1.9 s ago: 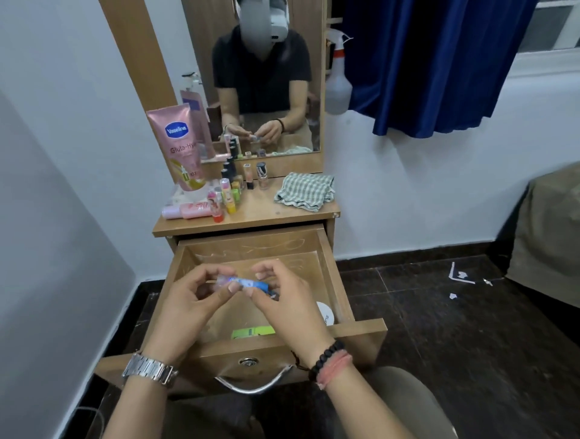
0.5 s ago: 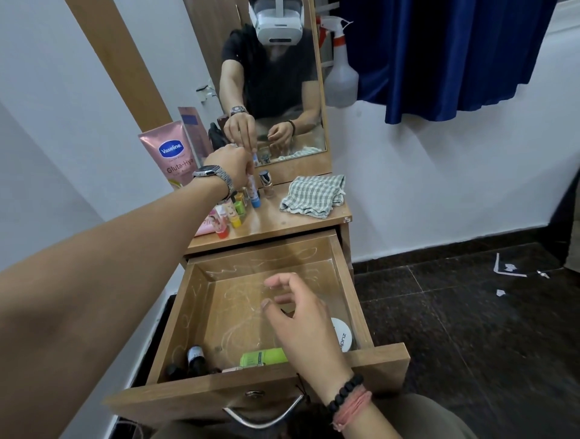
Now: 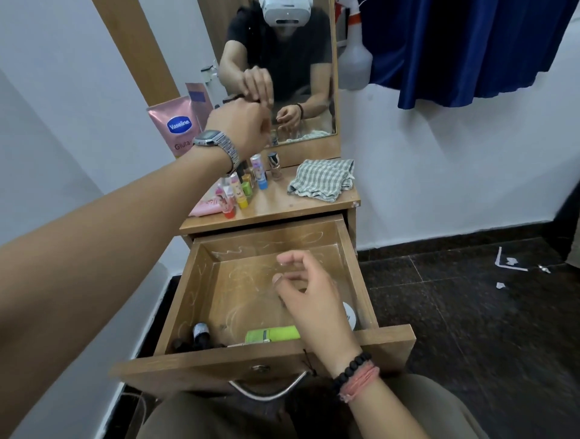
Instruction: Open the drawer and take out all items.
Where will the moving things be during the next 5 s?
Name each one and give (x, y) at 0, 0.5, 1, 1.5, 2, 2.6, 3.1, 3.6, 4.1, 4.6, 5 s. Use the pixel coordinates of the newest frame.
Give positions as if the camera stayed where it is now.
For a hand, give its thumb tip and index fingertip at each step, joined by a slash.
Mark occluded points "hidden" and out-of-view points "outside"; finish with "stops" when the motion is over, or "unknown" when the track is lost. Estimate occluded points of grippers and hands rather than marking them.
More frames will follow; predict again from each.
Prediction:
blue-labelled nail polish with black cap: (201, 335) (201, 335) (219, 297) (238, 257) (257, 182) (259, 186) stops
dark red nail polish with black cap: (181, 346) (181, 346) (181, 346) (181, 346) (181, 346) (181, 346) (181, 346) (183, 340) (188, 334) (181, 213) (171, 213)
left hand: (265, 128)/(267, 130) (212, 321)/(234, 306) (212, 340)/(221, 337) (235, 252)/(241, 245) (250, 178)/(257, 171) (248, 167)/(262, 169) (207, 314)/(228, 306) (181, 344)/(203, 345) (189, 340)/(201, 340) (177, 206)/(177, 196) (171, 205)/(170, 196)
right hand: (275, 275)/(275, 260) (275, 274)/(276, 261) (275, 279)/(273, 268) (272, 279)/(270, 270) (271, 280)/(270, 271) (271, 279)/(271, 269) (270, 281)/(268, 271) stops

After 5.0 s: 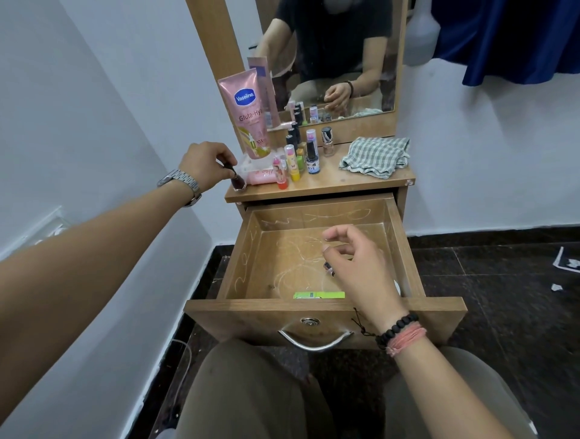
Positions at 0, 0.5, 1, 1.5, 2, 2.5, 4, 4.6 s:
lime green bottle: (319, 295) (319, 295) (319, 295) (325, 285) (316, 264) (340, 229) (332, 130) (301, 128)
left hand: (233, 172)/(233, 164) (237, 163)/(227, 142) (311, 294)/(326, 281) (313, 293)/(333, 273) (311, 278)/(312, 254) (341, 250)/(342, 221) (332, 268)/(345, 274) (296, 287)/(293, 302)
right hand: (324, 244)/(323, 238) (329, 240)/(327, 232) (345, 224)/(343, 219) (342, 227)/(340, 220) (342, 231)/(340, 221) (332, 238)/(339, 222) (342, 120)/(355, 101) (358, 293)/(373, 301)

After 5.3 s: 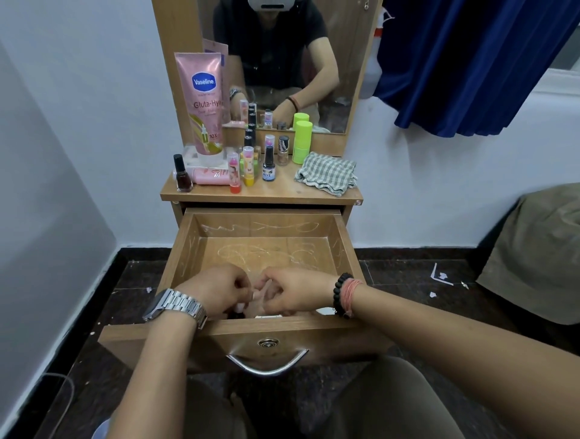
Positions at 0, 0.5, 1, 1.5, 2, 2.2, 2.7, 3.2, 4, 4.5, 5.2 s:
dark nail polish with white cap: (256, 294) (279, 216) (299, 151) (299, 148) (281, 157) stops
round white jar: (326, 310) (326, 310) (326, 310) (326, 310) (326, 310) (326, 310) (326, 310) (314, 302) (286, 181) stops
small clear bottle with dark patterned cap: (289, 287) (289, 287) (289, 287) (289, 287) (289, 287) (289, 287) (289, 287) (289, 287) (289, 287) (289, 287) (274, 184)
left hand: (258, 292)/(251, 297) (251, 221)/(249, 219) (261, 241)/(260, 236) (262, 242)/(260, 239) (263, 244)/(261, 240) (263, 244)/(261, 239) (262, 245)/(260, 241) (264, 249)/(261, 246) (263, 249)/(260, 246) (264, 253)/(261, 248) (285, 292)/(278, 303)
right hand: (260, 308)/(259, 290) (272, 223)/(274, 233) (292, 152)/(292, 146) (297, 148)/(298, 138) (283, 152)/(284, 139) (286, 151)/(286, 138) (273, 223)/(264, 221) (316, 311)/(306, 277) (281, 192)/(287, 175) (267, 263)/(271, 249) (266, 190)/(270, 174)

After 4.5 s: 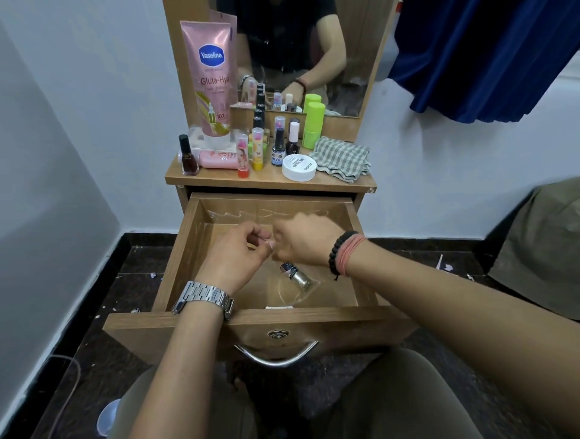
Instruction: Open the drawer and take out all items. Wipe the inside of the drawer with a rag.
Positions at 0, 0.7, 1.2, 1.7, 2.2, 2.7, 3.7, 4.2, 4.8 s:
small clear bottle with dark patterned cap: (296, 275) (285, 168) (275, 156) stops
green and white checked rag: (342, 158) (342, 158) (342, 158) (334, 150) (381, 147) (461, 298) (462, 380) (416, 405) (480, 427)
left hand: (273, 240)/(270, 235) (294, 281)/(287, 292) (288, 286)/(282, 303) (247, 282)/(231, 298) (251, 248)/(248, 254) (400, 295)/(396, 252) (379, 343)/(346, 286) (349, 333)/(340, 312) (336, 319)/(350, 303)
right hand: (276, 250)/(279, 237) (277, 174)/(281, 157) (270, 160)/(278, 137) (335, 169)/(343, 152) (396, 142)/(388, 143) (412, 253)/(379, 250) (364, 381)/(366, 293) (368, 367)/(374, 360) (452, 319)/(424, 334)

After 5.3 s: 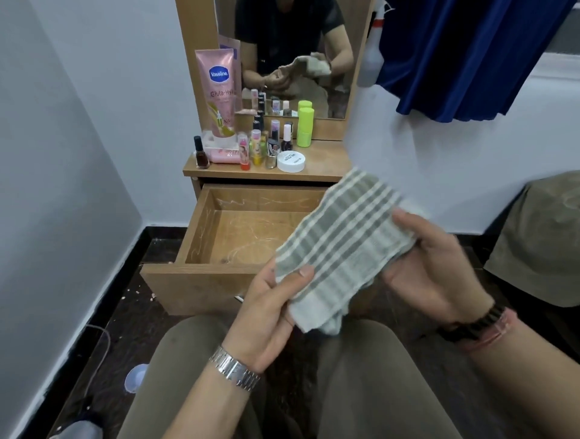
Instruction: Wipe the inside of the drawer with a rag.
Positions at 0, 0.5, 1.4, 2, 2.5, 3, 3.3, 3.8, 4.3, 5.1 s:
green and white checked rag: (344, 249) (350, 163) (291, 230) (286, 251) (274, 229) (272, 249) (276, 239) (222, 245) (275, 260) (203, 255)
left hand: (313, 269)/(321, 248) (293, 265)/(287, 271) (290, 260)/(284, 270) (289, 263)/(284, 272) (291, 261)/(284, 270) (254, 256)/(253, 268) (189, 249)/(196, 259) (179, 256)/(191, 248) (168, 258)/(170, 239) (167, 258)/(172, 240)
right hand: (387, 213)/(351, 199) (350, 166)/(342, 153) (297, 227)/(292, 219) (300, 242)/(282, 249) (287, 216)/(267, 218) (280, 249)/(269, 240) (280, 240)/(275, 228) (229, 230)/(215, 225) (286, 261)/(273, 258) (214, 254)/(212, 255)

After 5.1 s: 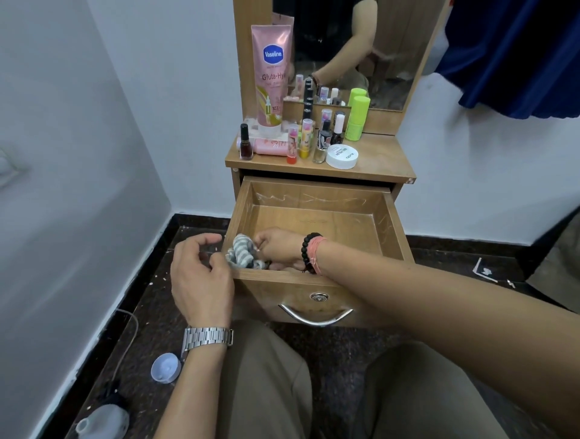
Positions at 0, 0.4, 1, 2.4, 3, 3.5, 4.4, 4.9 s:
green and white checked rag: (245, 253) (245, 244) (248, 238) (334, 210) (261, 212) (287, 204) (349, 214) (371, 257)
left hand: (212, 257)/(218, 238) (213, 257)/(219, 238) (214, 259)/(221, 244) (218, 258)/(230, 252) (215, 258)/(228, 254) stops
right hand: (255, 253)/(254, 255) (256, 248)/(252, 245) (257, 235)/(253, 234) (352, 202)/(352, 199) (269, 195)/(263, 193) (302, 215)/(303, 219) (349, 217)/(353, 213) (362, 260)/(381, 249)

